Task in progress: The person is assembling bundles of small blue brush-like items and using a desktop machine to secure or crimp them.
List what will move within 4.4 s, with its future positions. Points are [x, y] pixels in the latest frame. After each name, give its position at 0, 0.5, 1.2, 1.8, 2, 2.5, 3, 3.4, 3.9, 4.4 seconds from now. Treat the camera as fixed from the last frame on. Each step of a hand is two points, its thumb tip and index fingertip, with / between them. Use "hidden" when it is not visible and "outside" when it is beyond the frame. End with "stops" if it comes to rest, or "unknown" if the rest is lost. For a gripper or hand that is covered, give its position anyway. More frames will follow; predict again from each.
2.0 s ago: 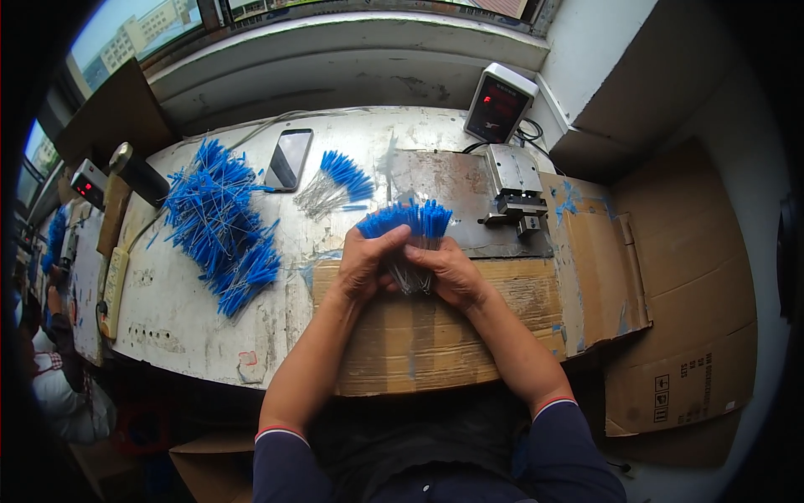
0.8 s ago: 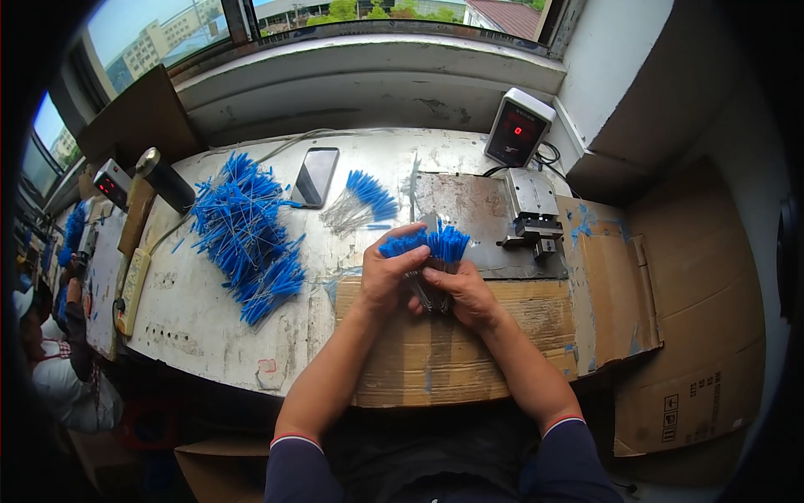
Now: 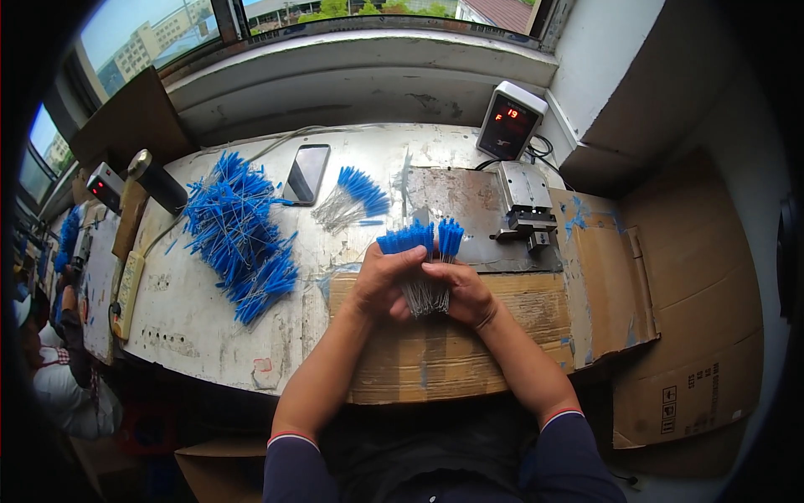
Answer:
bundle of blue-tipped wire brushes: [422, 254] [418, 258] [417, 257] hidden hidden hidden [444, 246] [453, 242] [453, 244] [328, 293]
left hand: [422, 254]/[428, 245] [427, 257]/[427, 241] [395, 229]/[413, 212] [469, 283]/[468, 232] [474, 301]/[473, 255] [474, 301]/[482, 259] [429, 274]/[426, 248] [437, 286]/[423, 249] [434, 275]/[420, 241] [314, 321]/[304, 320]
right hand: [426, 267]/[399, 272] [413, 282]/[398, 276] [410, 288]/[399, 274] [394, 291]/[387, 269] [391, 294]/[383, 257] [405, 290]/[401, 255] [422, 260]/[416, 242] [424, 254]/[416, 228] [428, 253]/[415, 244] [391, 322]/[383, 256]

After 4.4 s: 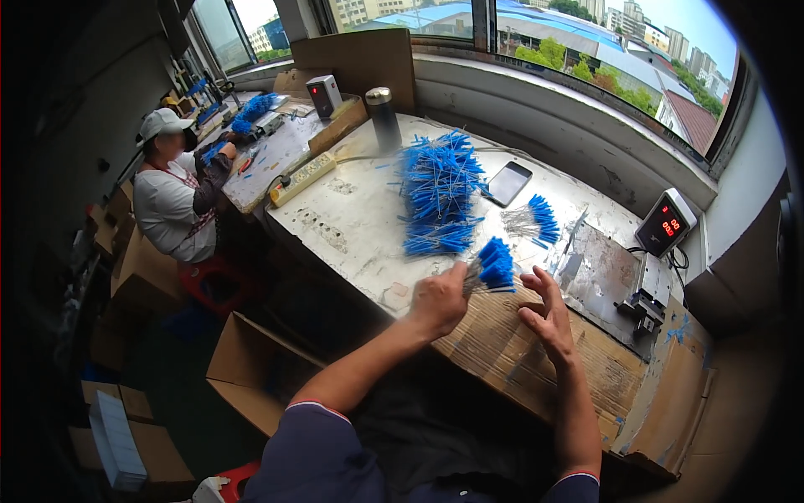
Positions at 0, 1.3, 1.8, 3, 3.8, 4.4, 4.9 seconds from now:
bundle of blue-tipped wire brushes: [490, 268] [333, 252] [488, 301] [320, 228] [261, 236] [295, 243] [431, 277]
left hand: [466, 281]/[460, 275] [314, 266]/[311, 265] [490, 329]/[492, 344] [338, 247]/[327, 250] [286, 253]/[281, 254] [299, 265]/[294, 262] [404, 286]/[403, 280]
right hand: [523, 311]/[540, 267] [526, 305]/[527, 295] [519, 323]/[495, 285] [494, 322]/[513, 275] [499, 314]/[501, 299] [501, 312]/[502, 299] [499, 301]/[505, 267]

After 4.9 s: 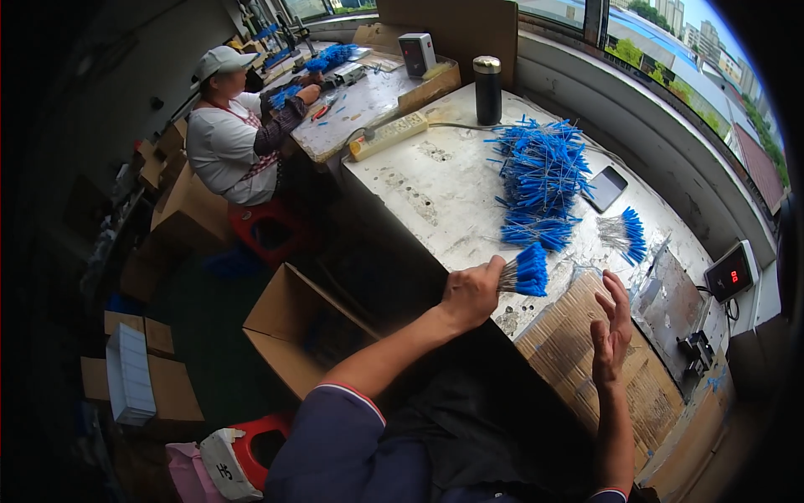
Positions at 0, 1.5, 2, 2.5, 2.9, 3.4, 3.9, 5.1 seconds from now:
bundle of blue-tipped wire brushes: [524, 272] hidden hidden [598, 283] [599, 272] [604, 284] [596, 299] [597, 268]
left hand: [494, 275]/[496, 268] [596, 298]/[599, 277] [596, 290]/[595, 267] [599, 293]/[595, 270] [598, 288]/[591, 278] [591, 291]/[587, 282] [596, 300]/[594, 289] [597, 291]/[595, 298]
right hand: [599, 317]/[605, 281] [556, 281]/[562, 257] [552, 270]/[563, 241] [568, 259]/[586, 226] [574, 267]/[601, 233] [600, 269]/[602, 266] [612, 278]/[602, 289] [612, 278]/[602, 263]

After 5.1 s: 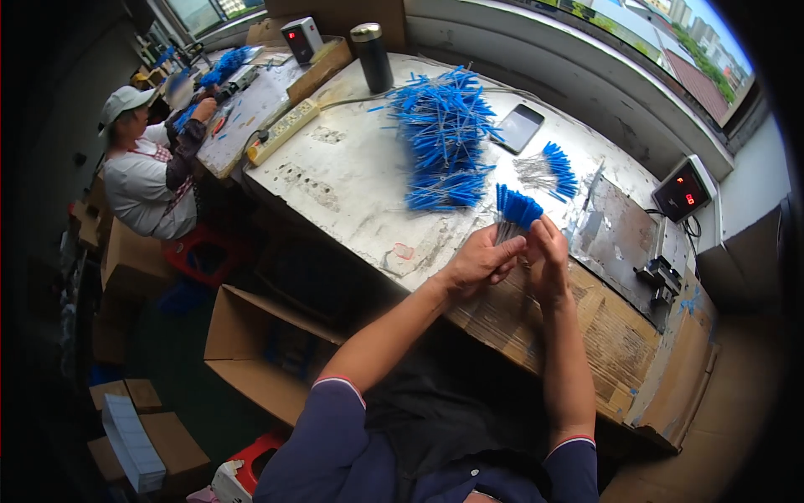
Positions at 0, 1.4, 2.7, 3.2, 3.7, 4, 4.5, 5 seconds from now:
bundle of blue-tipped wire brushes: [515, 215] [522, 230] [515, 227] [513, 229] stops
left hand: [520, 240]/[521, 247] [507, 215]/[514, 202] [510, 221]/[513, 214] [509, 222]/[512, 216] [512, 225]/[515, 218] [513, 228]/[516, 221] [509, 225]/[514, 219] [510, 226]/[515, 213]
right hand: [534, 223]/[521, 208] [512, 234]/[506, 228] [511, 234]/[512, 215] [509, 235]/[511, 219] [513, 237]/[509, 226] [508, 241]/[505, 233] [502, 244]/[497, 232] [507, 237]/[504, 231]

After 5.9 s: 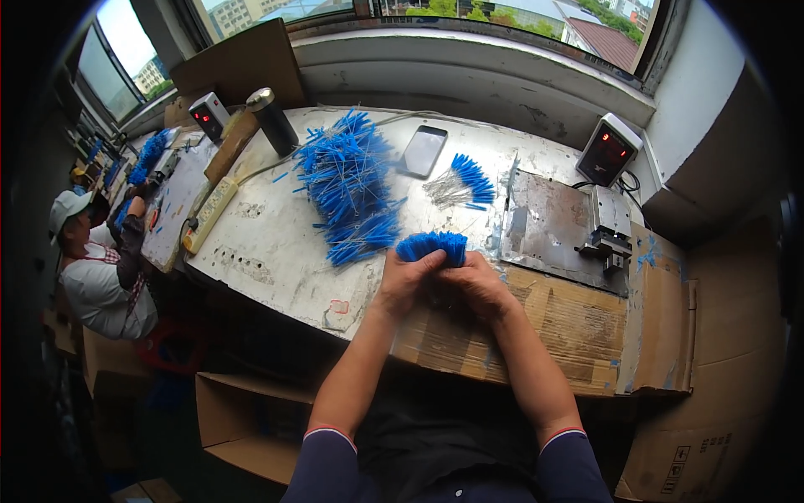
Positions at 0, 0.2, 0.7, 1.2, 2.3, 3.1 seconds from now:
bundle of blue-tipped wire brushes: [432, 254] [435, 253] [424, 254] [439, 255] [469, 255] hidden
left hand: [442, 256]/[446, 246] [434, 249]/[438, 237] [440, 260]/[438, 233] [450, 264]/[450, 234] [478, 278]/[475, 232] [477, 270]/[457, 265]
right hand: [440, 273]/[431, 265] [440, 266]/[432, 257] [437, 276]/[426, 269] [438, 279]/[428, 261] [448, 266]/[437, 253] [435, 264]/[428, 247]

